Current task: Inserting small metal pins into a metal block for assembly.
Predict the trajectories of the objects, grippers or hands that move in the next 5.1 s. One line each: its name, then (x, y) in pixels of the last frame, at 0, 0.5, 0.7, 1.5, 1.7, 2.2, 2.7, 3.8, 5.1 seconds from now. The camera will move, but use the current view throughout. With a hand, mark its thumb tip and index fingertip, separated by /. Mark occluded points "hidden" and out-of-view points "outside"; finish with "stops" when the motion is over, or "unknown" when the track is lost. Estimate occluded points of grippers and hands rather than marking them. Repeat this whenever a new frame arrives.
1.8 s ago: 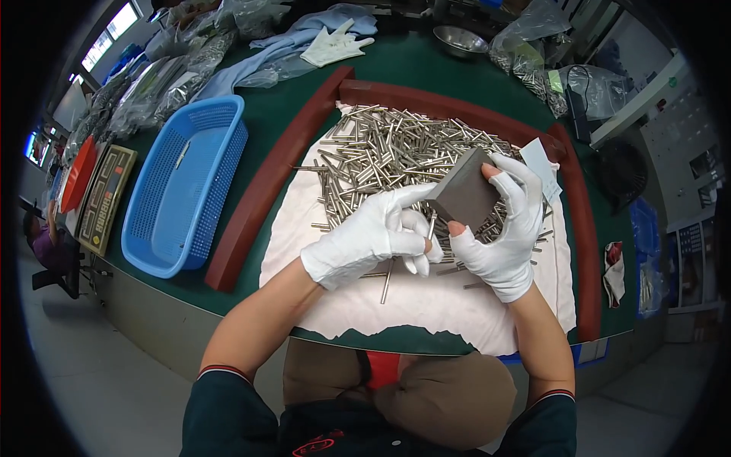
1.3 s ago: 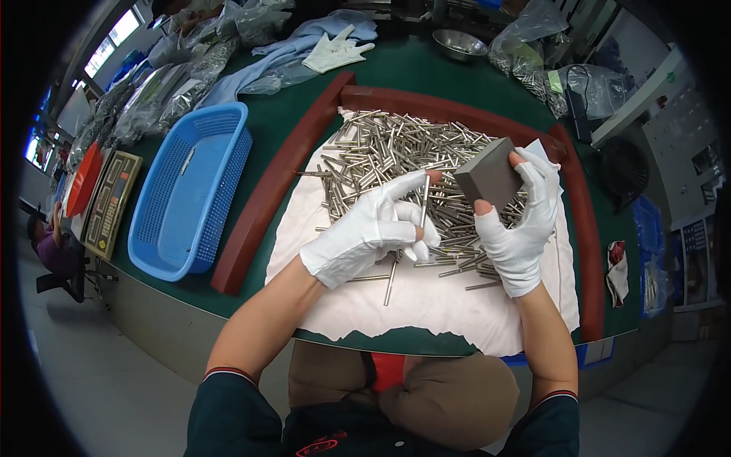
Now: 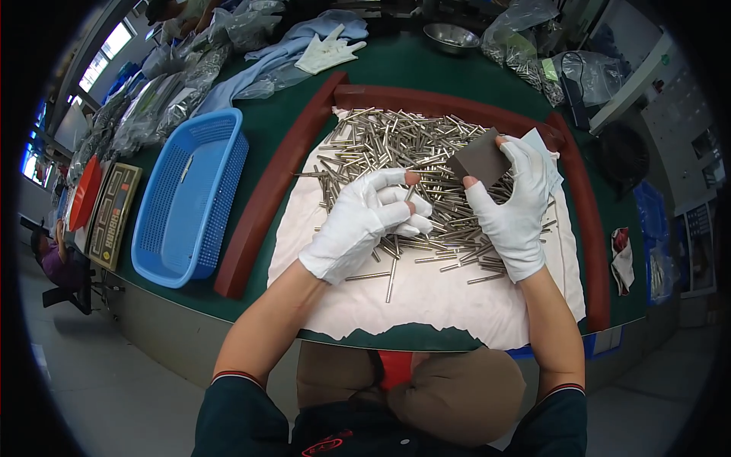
dark gray rectangular block: (481, 160) (490, 154) (491, 155) (492, 155) (492, 155) (493, 155) (493, 155) (500, 153) (501, 156)
small silver metal pin: (410, 193) (406, 191) (400, 191) (400, 188) (399, 183) (400, 192) (398, 194) hidden (204, 205)
left hand: (408, 192)/(411, 178) (406, 203)/(412, 187) (409, 208)/(404, 181) (405, 203)/(406, 180) (401, 199)/(409, 185) (387, 180)/(416, 189) (383, 181)/(417, 188) (199, 178)/(196, 160) (381, 165)/(390, 164)
right hand: (466, 181)/(497, 141) (478, 175)/(507, 140) (481, 173)/(508, 139) unknown

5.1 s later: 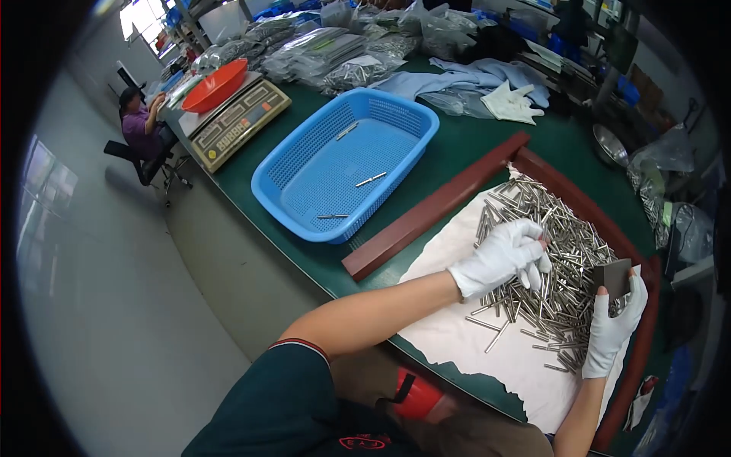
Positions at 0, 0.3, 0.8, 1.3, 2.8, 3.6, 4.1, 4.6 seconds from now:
dark gray rectangular block: (612, 279) (634, 281) (642, 285) (638, 288) (602, 282) (558, 299) stops
left hand: (542, 244)/(543, 245) (555, 247)/(558, 258) (564, 255)/(568, 266) (556, 281)/(564, 270) (536, 281)/(534, 231) (530, 294)/(555, 242) (532, 293)/(563, 245) (530, 298)/(565, 254)
right hand: (603, 293)/(631, 273) (626, 292)/(648, 279) (637, 293)/(657, 284) (628, 297)/(649, 286) (586, 294)/(621, 276) (546, 321)/(573, 285) (542, 324)/(575, 286) (540, 324)/(579, 285)

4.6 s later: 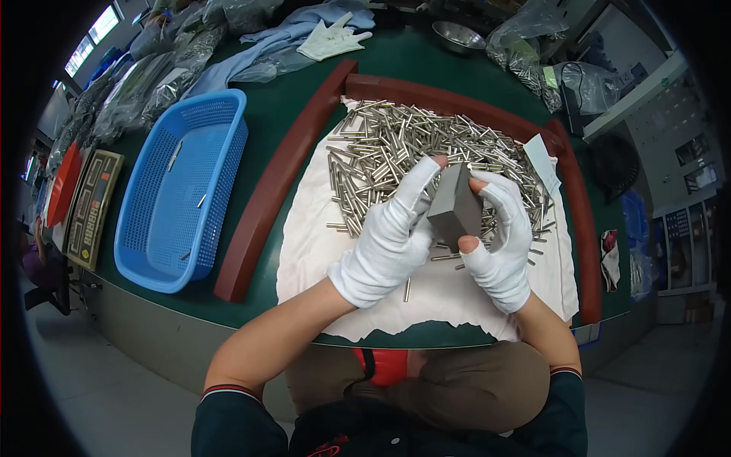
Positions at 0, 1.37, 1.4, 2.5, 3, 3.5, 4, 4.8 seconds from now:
dark gray rectangular block: (455, 208) (474, 189) (476, 189) (457, 202) (475, 189) (466, 197) (472, 195) (465, 211)
left hand: (421, 224)/(435, 160) (436, 219)/(427, 159) (437, 218)/(426, 160) (436, 218)/(420, 160) (434, 220)/(421, 167) (433, 220)/(423, 166) (433, 220)/(427, 162) (432, 225)/(440, 158)
right hand: (443, 248)/(470, 186) (465, 212)/(488, 176) (467, 209)/(491, 175) (454, 215)/(476, 182) (467, 200)/(485, 176) (459, 209)/(476, 181) (466, 214)/(487, 177) (447, 255)/(480, 192)

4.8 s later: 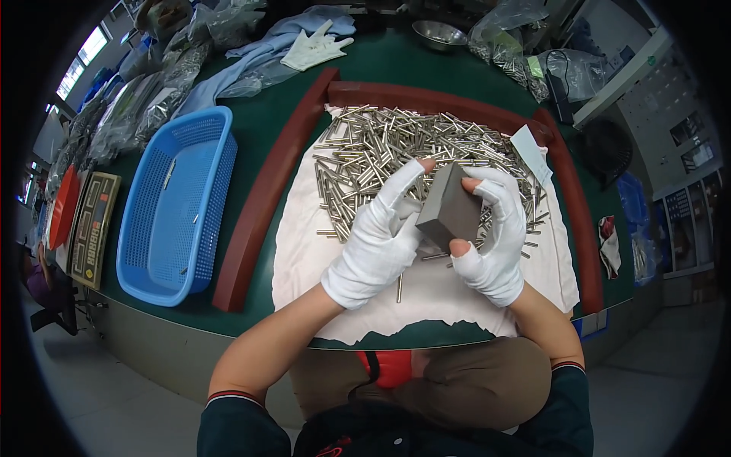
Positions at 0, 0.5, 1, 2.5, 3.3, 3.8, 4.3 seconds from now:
dark gray rectangular block: (449, 208) (446, 225) (445, 232) (435, 231) (505, 178) stops
left hand: (418, 224)/(421, 157) (415, 225)/(424, 166) (411, 218)/(424, 164) (417, 214)/(420, 161) (424, 216)/(421, 167) (416, 210)/(421, 175) (419, 211)/(423, 177)
right hand: (433, 253)/(462, 188) (435, 261)/(463, 196) (437, 265)/(459, 199) (426, 279)/(450, 206) (518, 187)/(509, 156) stops

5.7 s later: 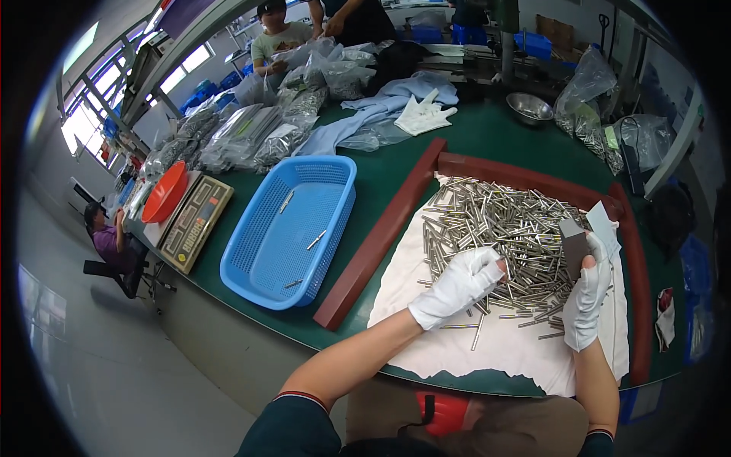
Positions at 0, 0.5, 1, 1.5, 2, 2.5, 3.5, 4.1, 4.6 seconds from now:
dark gray rectangular block: (574, 247) (581, 239) (579, 241) (578, 242) (576, 241) (570, 248) (567, 248) (545, 256) (524, 270)
small silver metal pin: hidden hidden hidden hidden hidden (490, 245) (493, 248) (499, 254) (502, 256)
left hand: (504, 258)/(494, 284) (347, 203)/(345, 195) (286, 227)/(282, 216) (441, 275)/(443, 273) (451, 269)/(454, 265) (493, 248)/(493, 239) (499, 270)/(488, 227) (502, 281)/(495, 228) (499, 289)/(503, 233)
right hand: (583, 255)/(577, 233) (592, 244)/(584, 226) (592, 242)/(581, 225) (590, 243)/(579, 224) (585, 243)/(579, 225) (579, 250)/(575, 230) (577, 248)/(569, 230) (535, 277)/(556, 240) (507, 302)/(540, 252)

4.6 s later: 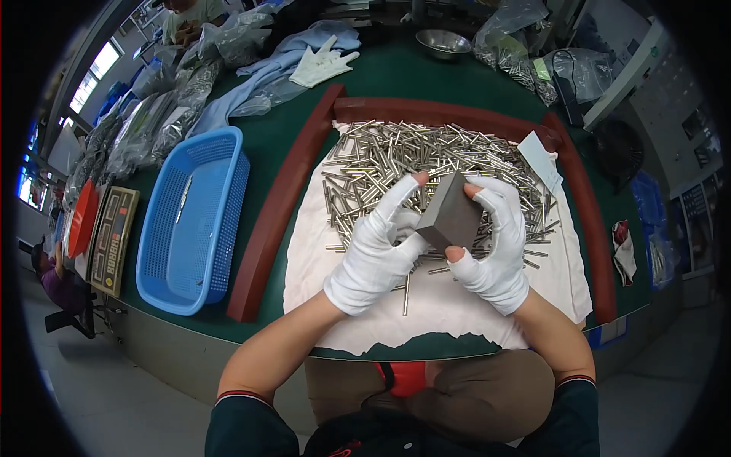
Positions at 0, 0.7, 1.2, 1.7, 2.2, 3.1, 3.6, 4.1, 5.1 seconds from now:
dark gray rectangular block: (450, 215) (444, 230) (443, 232) (442, 239) (442, 244) (448, 236) (444, 232) (435, 236) (436, 225)
right hand: (436, 256)/(468, 191) (433, 271)/(468, 196) (431, 273)/(467, 197) (432, 277)/(467, 201) (434, 282)/(466, 204) (430, 282)/(465, 203) (429, 278)/(469, 196) (417, 292)/(464, 198) (414, 277)/(469, 186)

